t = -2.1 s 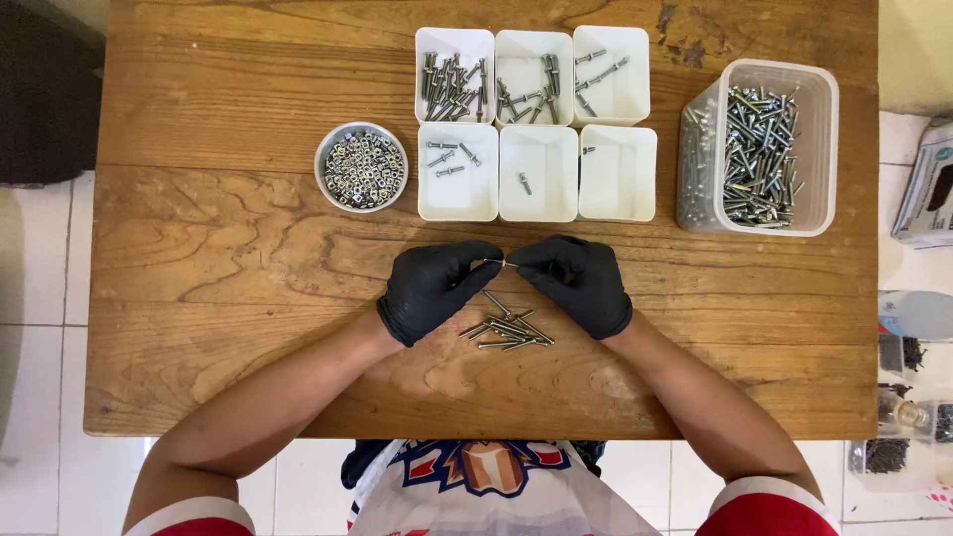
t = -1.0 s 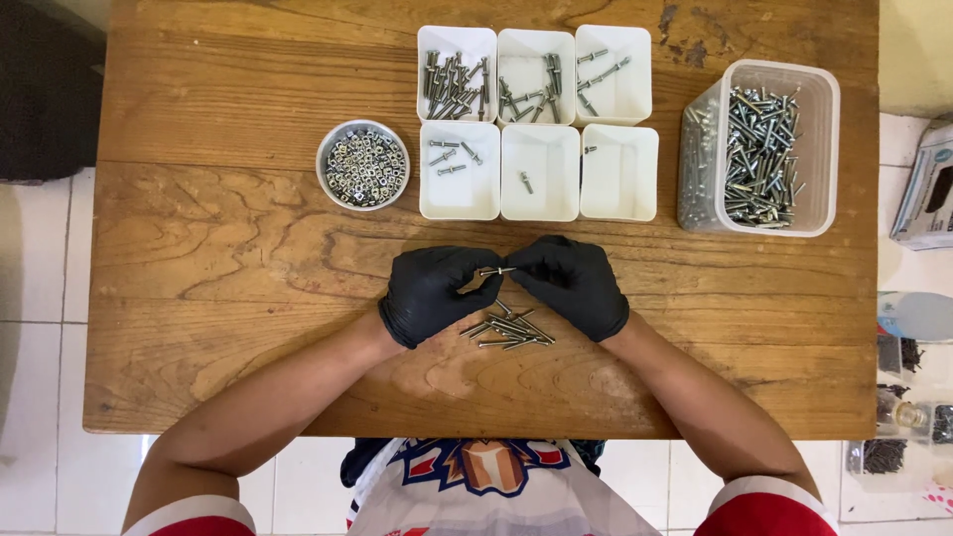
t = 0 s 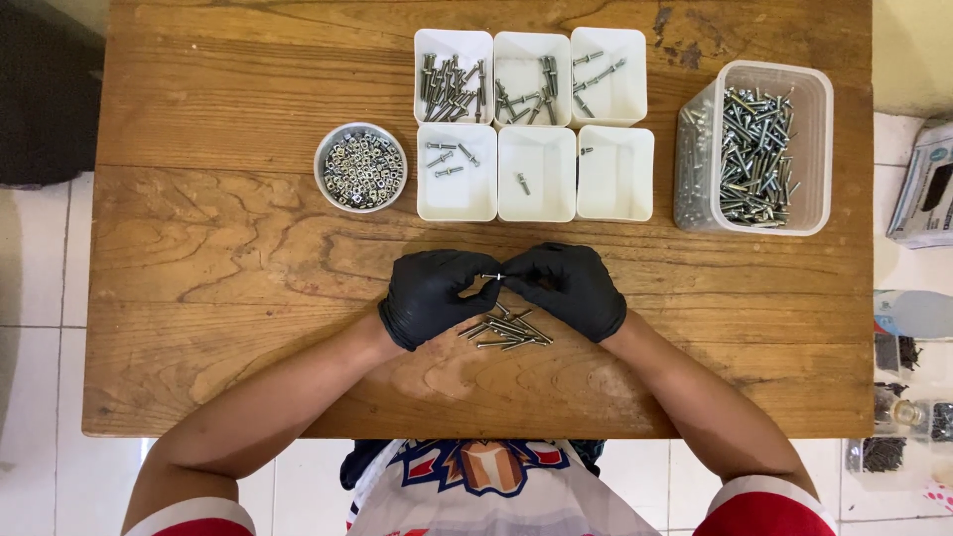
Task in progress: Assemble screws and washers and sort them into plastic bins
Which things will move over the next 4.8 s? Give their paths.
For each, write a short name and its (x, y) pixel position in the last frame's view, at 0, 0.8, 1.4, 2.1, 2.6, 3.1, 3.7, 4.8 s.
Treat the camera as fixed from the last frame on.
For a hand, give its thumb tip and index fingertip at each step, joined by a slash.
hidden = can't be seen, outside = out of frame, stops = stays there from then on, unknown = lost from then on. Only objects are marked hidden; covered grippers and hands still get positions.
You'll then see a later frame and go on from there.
short silver screw with nut: (448, 171) (448, 171) (448, 171) (448, 171) (448, 171) (448, 171) (448, 171) (503, 270)
right hand: (510, 279)/(505, 269) (505, 277)/(499, 234) (501, 280)/(498, 243) (509, 273)/(498, 247) (505, 276)/(498, 246) (502, 280)/(498, 245) (504, 199)/(493, 183) (508, 275)/(513, 259)

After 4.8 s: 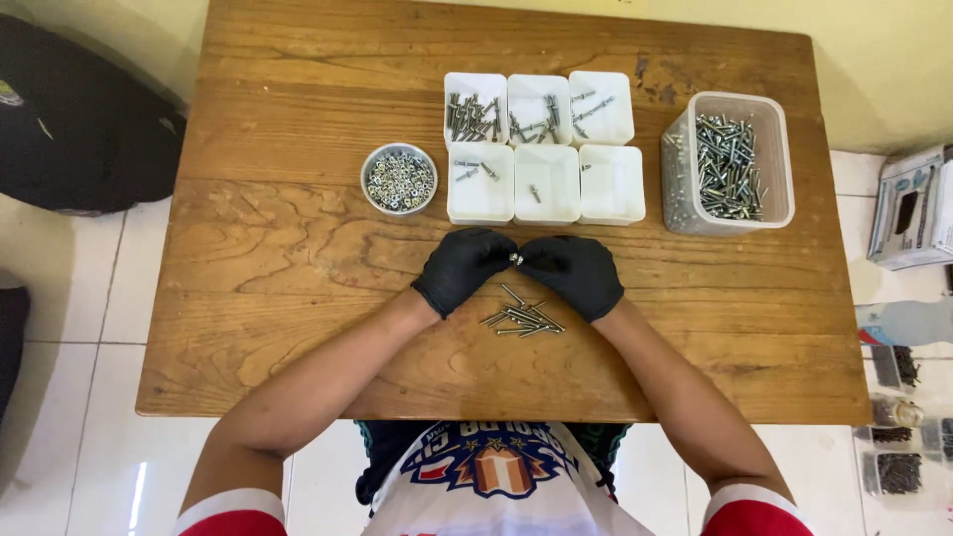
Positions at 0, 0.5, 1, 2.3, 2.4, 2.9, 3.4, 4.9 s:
short silver screw with nut: (520, 261) (517, 259) (490, 193) (461, 198) stops
silver screw with nut: (585, 113) (585, 113) (585, 113) (532, 242) (528, 247) (522, 251) (590, 125) hidden
right hand: (524, 262)/(528, 250) (522, 260)/(522, 246) (500, 191)/(500, 182) (536, 247)/(529, 231) (525, 252)/(526, 231) (529, 253)/(522, 241) (586, 123)/(594, 114) (527, 286)/(527, 268)

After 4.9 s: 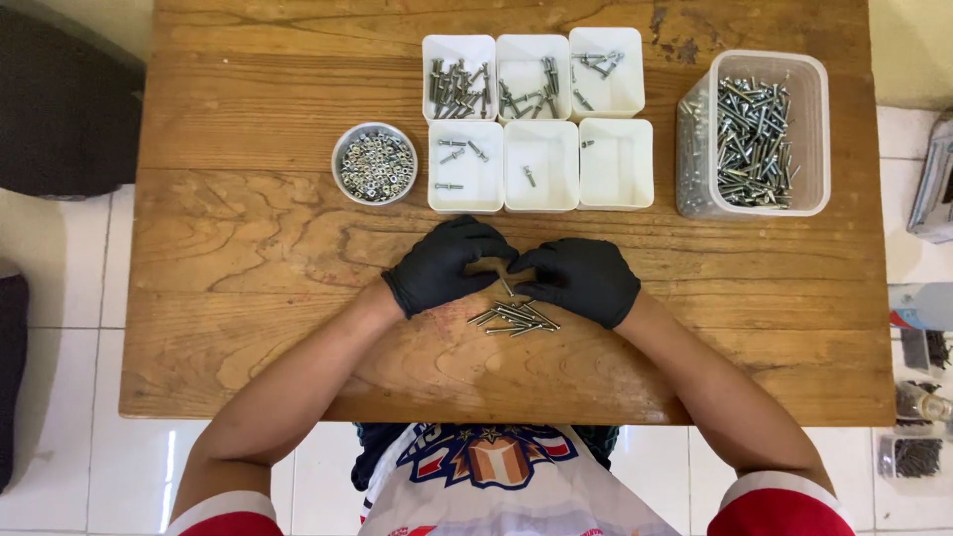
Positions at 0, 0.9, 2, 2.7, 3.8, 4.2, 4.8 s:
plain silver screw: (508, 287) (506, 257) (526, 250) stops
long silver screw with nut: hidden hidden hidden hidden (509, 259) (503, 259) (520, 155)
left hand: (501, 275)/(509, 257) (508, 264)/(506, 248) (519, 155)/(515, 142) (549, 68)/(554, 57) (517, 255)/(522, 237) (517, 254)/(519, 239) (530, 80)/(532, 77)
right hand: (519, 287)/(520, 266) (526, 265)/(525, 249) (529, 249)/(518, 235) (524, 258)/(518, 246) stops

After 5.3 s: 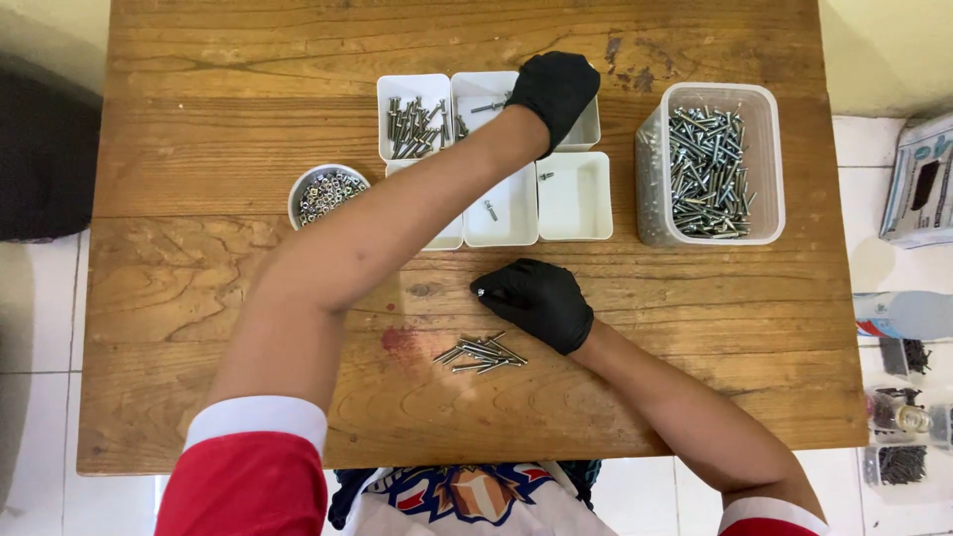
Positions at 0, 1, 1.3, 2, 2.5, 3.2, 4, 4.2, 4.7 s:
silver screw with nut: hidden (463, 301) (467, 297) (510, 161) (557, 111) stops
small silver hex nut: hidden hidden hidden hidden hidden hidden hidden (346, 235) (463, 288)
left hand: (574, 89)/(580, 92) (456, 306)/(458, 297) (443, 290)/(457, 279) (506, 186)/(489, 183) (542, 194)/(538, 182) (467, 304)/(469, 295) (469, 306)/(472, 295) (473, 306)/(477, 290) (476, 307)/(479, 288)
right hand: (485, 296)/(477, 286) (478, 298)/(476, 284) (474, 298)/(476, 284) (479, 294)/(481, 276) (481, 288)/(473, 266) (361, 243)/(366, 230) (310, 218)/(306, 197) (348, 232)/(353, 227) (471, 288)/(467, 280)

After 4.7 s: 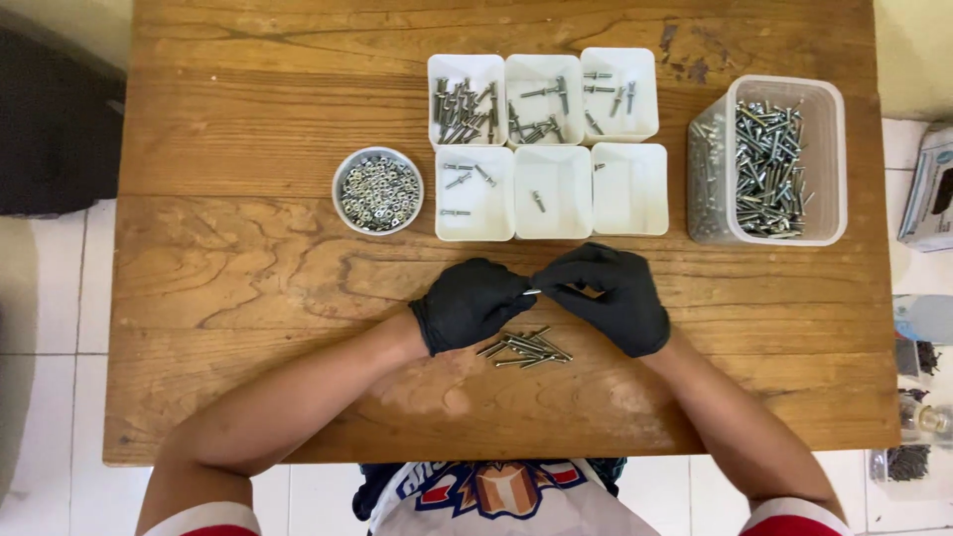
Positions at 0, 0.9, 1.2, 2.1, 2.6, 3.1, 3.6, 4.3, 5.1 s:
plain silver screw: (530, 292) (524, 296) (528, 295) (530, 305) (528, 315) (529, 314) (530, 299) (531, 303) (528, 308)
small silver hex nut: (533, 284) (537, 284) (536, 285) (538, 301) (537, 311) (533, 310) (542, 295) (537, 301) (536, 308)
left hand: (526, 302)/(532, 283) (521, 311)/(528, 287) (524, 306)/(529, 286) (524, 316)/(532, 297) (523, 323)/(521, 312) (526, 315)/(518, 312) (524, 312)/(524, 299) (523, 312)/(522, 304) (523, 314)/(524, 307)
right hand: (541, 284)/(538, 276) (541, 288)/(541, 274) (542, 291)/(543, 277) (539, 298)/(541, 292) (537, 310)/(543, 302) (531, 309)/(531, 299) (542, 291)/(539, 278) (542, 302)/(541, 289) (544, 303)/(537, 298)

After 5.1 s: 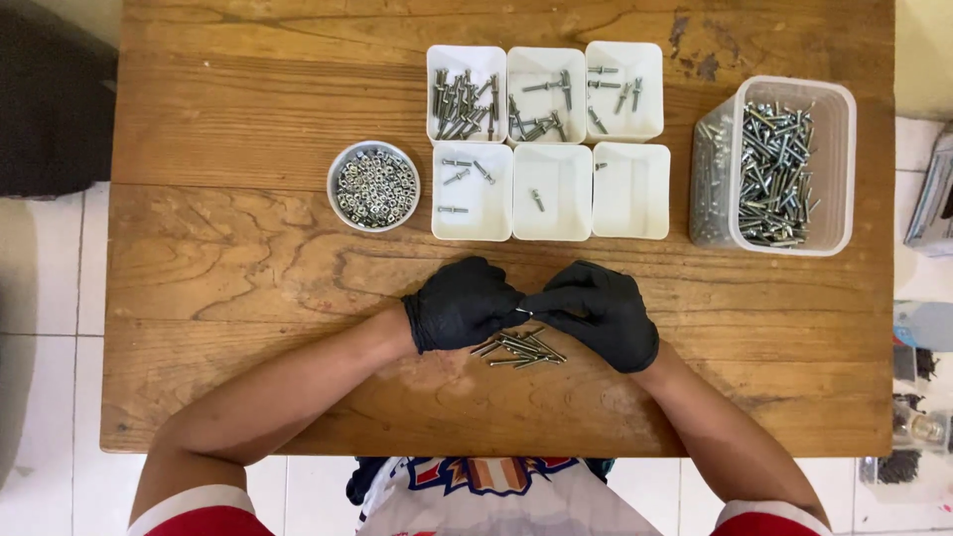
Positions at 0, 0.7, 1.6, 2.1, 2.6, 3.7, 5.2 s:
plain silver screw: (523, 311) (515, 290) (518, 292) (526, 302) (524, 284) stops
small silver hex nut: (530, 313) (521, 290) (520, 292) (526, 302) (526, 284) stops
left hand: (518, 316)/(520, 310) (518, 303)/(519, 289) (521, 298)/(519, 296) (524, 302)/(530, 283) (517, 293)/(523, 277) stops
right hand: (538, 310)/(532, 305) (555, 281)/(547, 298) (553, 284)/(547, 316) (528, 307)/(526, 285) (541, 302)/(540, 257) (554, 288)/(545, 301) (559, 289)/(547, 327)

